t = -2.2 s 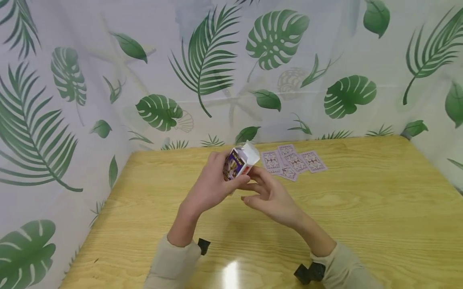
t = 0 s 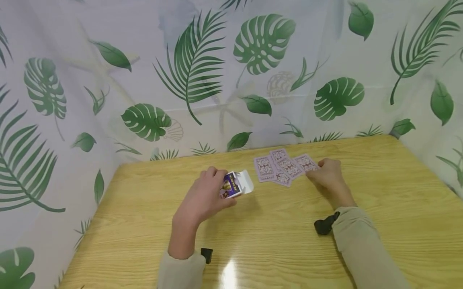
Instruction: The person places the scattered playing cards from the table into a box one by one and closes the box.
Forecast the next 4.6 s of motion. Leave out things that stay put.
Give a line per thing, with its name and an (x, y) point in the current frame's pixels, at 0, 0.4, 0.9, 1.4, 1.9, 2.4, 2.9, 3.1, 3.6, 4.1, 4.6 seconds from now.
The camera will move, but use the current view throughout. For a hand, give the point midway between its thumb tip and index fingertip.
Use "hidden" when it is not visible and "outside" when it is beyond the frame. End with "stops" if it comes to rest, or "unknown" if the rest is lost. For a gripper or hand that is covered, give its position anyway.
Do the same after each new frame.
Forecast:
pink-backed playing card: (307, 165) (308, 164) (307, 160) (294, 148) (272, 160) (263, 168) (259, 179) stops
right hand: (314, 167) (315, 167) (314, 158) (305, 145) (284, 157) (278, 165) (272, 173) stops

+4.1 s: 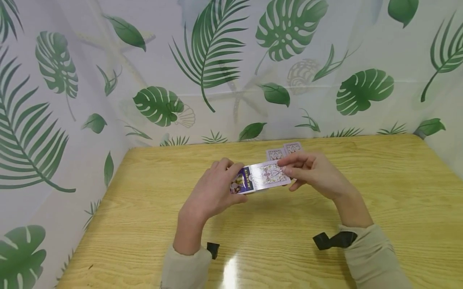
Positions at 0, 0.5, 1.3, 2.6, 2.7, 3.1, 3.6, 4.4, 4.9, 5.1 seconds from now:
purple playing card box: (241, 181) (242, 179) (245, 181) (249, 183) (250, 183) (252, 184) (252, 184) (252, 184) (248, 183) (246, 182)
pink-backed playing card: (270, 174) (272, 175) (266, 179) (263, 182) (263, 182) (264, 183) hidden hidden hidden hidden
left hand: (252, 180) (255, 180) (259, 180) (260, 182) (260, 183) (262, 183) (263, 183) (262, 183) (257, 181) (256, 181)
right hand: (284, 167) (288, 165) (276, 167) (269, 170) (268, 171) (267, 173) (266, 172) (274, 169) (305, 152) (308, 155)

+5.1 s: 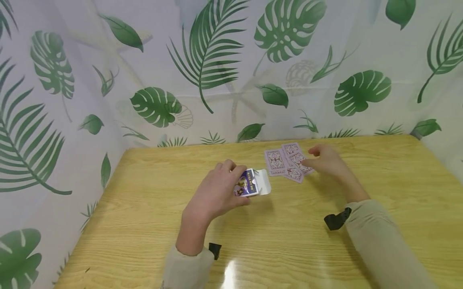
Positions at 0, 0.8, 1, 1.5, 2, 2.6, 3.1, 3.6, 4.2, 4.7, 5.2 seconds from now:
pink-backed playing card: (300, 162) (304, 163) (308, 159) (301, 151) (291, 152) (285, 173) (281, 178) (278, 179) (278, 177) (279, 176) (278, 180)
right hand: (306, 156) (310, 159) (312, 154) (309, 148) (298, 146) (289, 166) (285, 168) (284, 169) (284, 164) (292, 167) (293, 178)

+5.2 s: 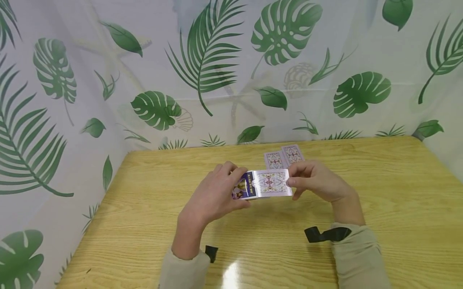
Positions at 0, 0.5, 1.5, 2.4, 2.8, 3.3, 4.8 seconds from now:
pink-backed playing card: (272, 182) (269, 184) (263, 186) (263, 186) (263, 185) hidden hidden
right hand: (291, 180) (288, 182) (272, 177) (266, 174) (265, 172) (263, 172) (272, 160)

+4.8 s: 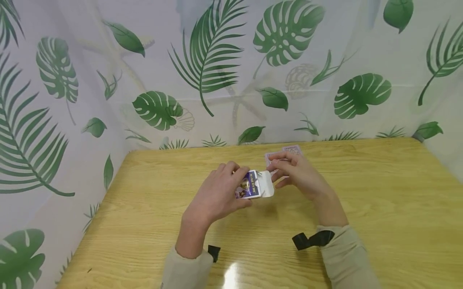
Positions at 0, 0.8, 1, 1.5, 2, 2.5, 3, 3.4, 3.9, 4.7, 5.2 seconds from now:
pink-backed playing card: (292, 153) (292, 153) (294, 157) (295, 157) (298, 157) (302, 154) (300, 158) (297, 162) (286, 175) (284, 180) (284, 181)
right hand: (274, 160) (294, 163) (298, 163) (303, 165) (303, 162) (311, 151) (314, 147) (309, 148) (298, 161) (295, 166) (292, 168)

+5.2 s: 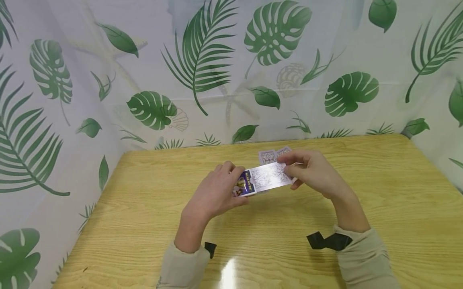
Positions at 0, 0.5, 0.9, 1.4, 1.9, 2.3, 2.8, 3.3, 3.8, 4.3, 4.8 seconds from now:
pink-backed playing card: (272, 176) (271, 176) (270, 178) (269, 179) (267, 179) (265, 180) (263, 181) (262, 182) (262, 184) (261, 185) hidden
right hand: (284, 165) (287, 163) (287, 167) (287, 172) (285, 173) (283, 174) (279, 175) (274, 170) (270, 172) (265, 175) (262, 176)

